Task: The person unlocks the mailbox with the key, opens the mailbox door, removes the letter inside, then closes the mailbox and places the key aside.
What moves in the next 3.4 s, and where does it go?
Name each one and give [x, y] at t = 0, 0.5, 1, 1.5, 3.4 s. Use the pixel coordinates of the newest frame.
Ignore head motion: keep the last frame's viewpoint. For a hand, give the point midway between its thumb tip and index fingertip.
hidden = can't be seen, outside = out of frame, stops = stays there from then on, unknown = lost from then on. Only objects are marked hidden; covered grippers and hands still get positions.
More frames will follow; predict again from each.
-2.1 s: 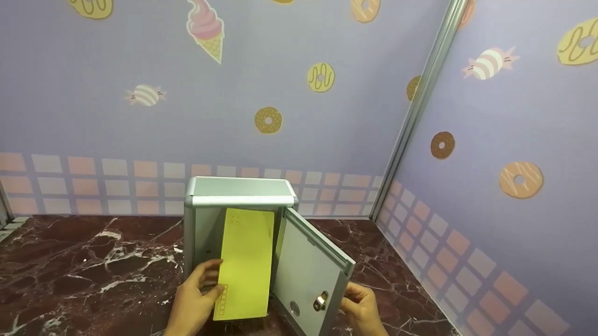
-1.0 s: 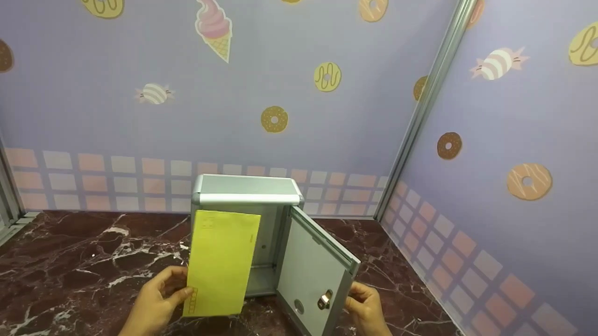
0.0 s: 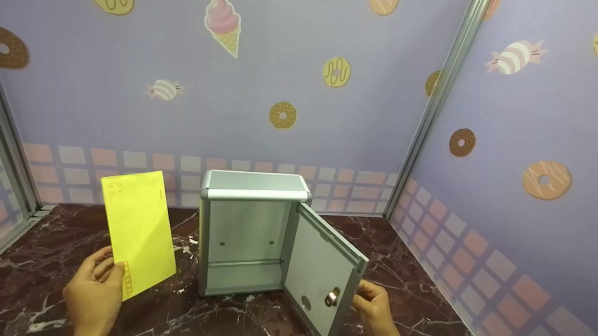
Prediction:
yellow envelope: [139, 233] [140, 238] [159, 274] [177, 293] [168, 292]
left hand: [114, 250] [115, 246] [140, 254] [164, 266] [180, 283]

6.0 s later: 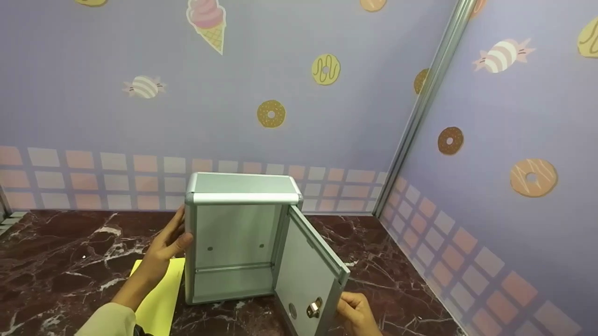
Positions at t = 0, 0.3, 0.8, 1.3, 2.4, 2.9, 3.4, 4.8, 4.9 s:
silver mailbox door: [307, 275] [303, 275] [293, 277] [284, 277] [263, 272] [251, 268] [247, 264] [243, 252] [243, 252]
small black-headed keys: hidden hidden hidden [288, 316] [248, 309] [233, 298] [224, 289] [212, 265] [212, 265]
right hand: [324, 297] [318, 304] [304, 306] [286, 305] [249, 300] [233, 291] [221, 283] [207, 261] [207, 260]

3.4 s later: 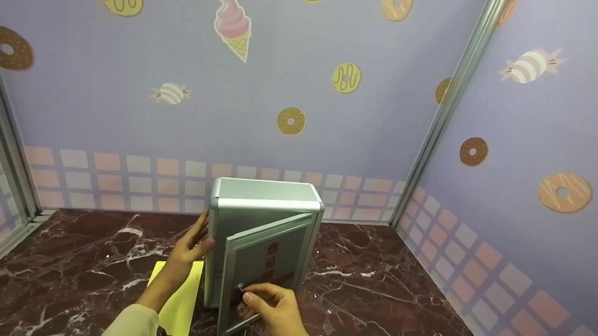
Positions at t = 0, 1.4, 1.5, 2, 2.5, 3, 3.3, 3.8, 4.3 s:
silver mailbox door: [267, 271] [263, 259] stops
small black-headed keys: [245, 295] [232, 270] [233, 270] [232, 268] [231, 268] [232, 269] [233, 270] [234, 271] [234, 276]
right hand: [242, 289] [228, 265] [228, 265] [227, 263] [227, 264] [226, 264] [224, 268] [224, 268] [224, 274]

